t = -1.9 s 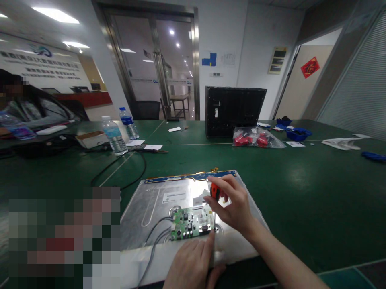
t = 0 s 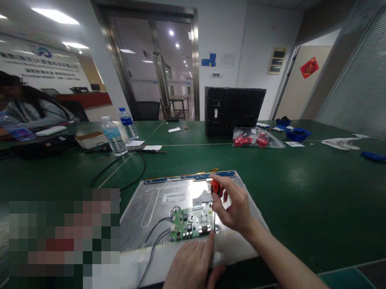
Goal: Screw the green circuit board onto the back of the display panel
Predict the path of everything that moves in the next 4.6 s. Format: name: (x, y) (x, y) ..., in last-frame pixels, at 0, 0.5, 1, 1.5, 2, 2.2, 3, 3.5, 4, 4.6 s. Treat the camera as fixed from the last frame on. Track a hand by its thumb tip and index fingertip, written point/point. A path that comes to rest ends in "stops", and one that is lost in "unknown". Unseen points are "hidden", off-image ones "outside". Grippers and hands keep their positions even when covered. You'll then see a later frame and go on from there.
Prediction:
right hand: (216, 194)/(209, 178) (215, 193)/(210, 176) (212, 193)/(208, 176) (206, 195)/(209, 180) (209, 195)/(212, 184) (208, 195)/(208, 181) (210, 195)/(214, 177) (217, 196)/(217, 184) (218, 194)/(214, 182) (216, 193)/(212, 179)

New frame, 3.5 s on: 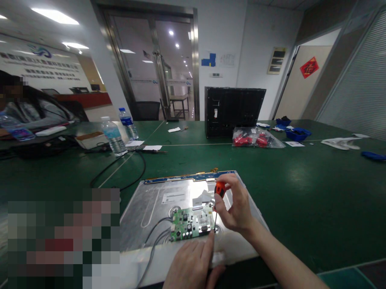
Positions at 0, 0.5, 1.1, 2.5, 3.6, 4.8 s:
right hand: (217, 196)/(217, 184) (218, 194)/(214, 182) (216, 193)/(212, 179) (210, 195)/(211, 182) (214, 196)/(213, 181) (218, 193)/(214, 178)

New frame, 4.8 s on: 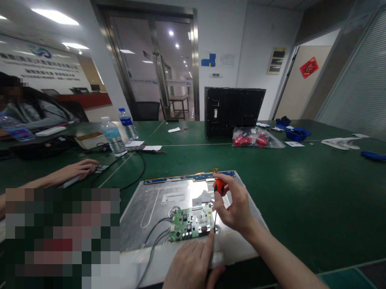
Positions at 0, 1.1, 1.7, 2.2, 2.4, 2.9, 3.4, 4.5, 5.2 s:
orange and black screwdriver: (218, 193) (215, 194) (218, 193) (218, 195) (217, 196) (218, 197) (218, 195) (233, 200) (246, 228)
left hand: (217, 261)/(217, 237) (216, 262)/(216, 236) (215, 259)/(216, 241) (207, 228)/(214, 228) (208, 227)/(214, 229) (208, 227)/(215, 228) (208, 228)/(214, 231) (137, 252)/(141, 234) unknown
right hand: (218, 194)/(214, 179) (212, 193)/(209, 176) (217, 196)/(213, 182) (217, 200)/(212, 185) (217, 204)/(212, 188) (210, 202)/(210, 187) (211, 199)/(211, 186) (231, 199)/(230, 202) (245, 227)/(240, 217)

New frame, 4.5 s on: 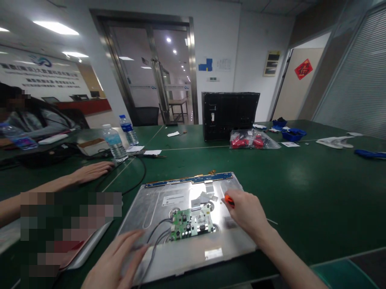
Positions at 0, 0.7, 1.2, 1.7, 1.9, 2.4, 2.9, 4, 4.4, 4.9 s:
orange and black screwdriver: (229, 200) (243, 227) (277, 209) (275, 192) (279, 193) (290, 186) (302, 203) (276, 181) (275, 177) (303, 188)
silver display panel with green circuit board: (191, 220) (194, 221) (232, 213) (257, 205) (259, 204) (267, 200) (268, 198) (284, 189) (289, 187) (293, 185)
right hand: (228, 200)/(227, 203) (242, 226)/(237, 217) (271, 205)/(274, 214) (267, 190)/(270, 194) (275, 192)/(275, 197) (286, 186)/(286, 190) (294, 203)/(292, 205) (270, 181)/(275, 185) (272, 179)/(274, 181) (292, 192)/(296, 192)

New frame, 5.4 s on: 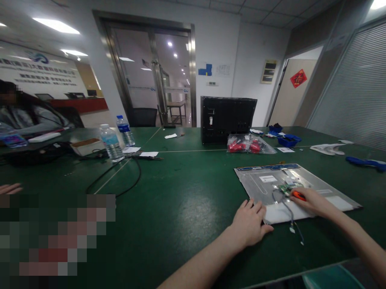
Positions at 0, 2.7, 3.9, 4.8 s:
orange and black screwdriver: (299, 196) (275, 208) (194, 278) (253, 241)
silver display panel with green circuit board: (288, 191) (319, 202) (219, 230) (190, 234)
left hand: (276, 230)/(265, 208) (212, 242)/(209, 216) (178, 222)/(179, 204) (151, 219)/(154, 215)
right hand: (290, 197)/(290, 199) (271, 206)/(279, 217) (195, 277)/(197, 238) (249, 237)/(244, 225)

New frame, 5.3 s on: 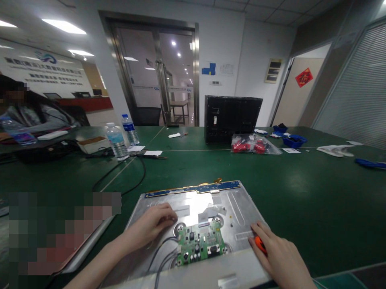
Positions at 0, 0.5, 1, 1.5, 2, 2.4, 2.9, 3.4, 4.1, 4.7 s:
orange and black screwdriver: (260, 244) (235, 220) (232, 207) (227, 206) (206, 201) (199, 203) (229, 192) (222, 190) (220, 190) (219, 188)
small screw: (176, 220) hidden hidden hidden hidden hidden hidden (184, 225) stops
left hand: (172, 221)/(176, 225) (183, 209)/(184, 211) (181, 212)/(183, 215) (182, 212)/(184, 215) (181, 213)/(184, 215) (182, 214)/(185, 216) (183, 209)/(183, 211) (181, 224)/(181, 223) (181, 234)/(182, 231) (182, 232)/(182, 231)
right hand: (254, 239)/(248, 228) (230, 231)/(224, 204) (227, 211)/(230, 215) (225, 210)/(225, 213) (204, 208)/(203, 208) (197, 209)/(193, 208) (224, 180)/(220, 179) (223, 171)/(218, 182) stops

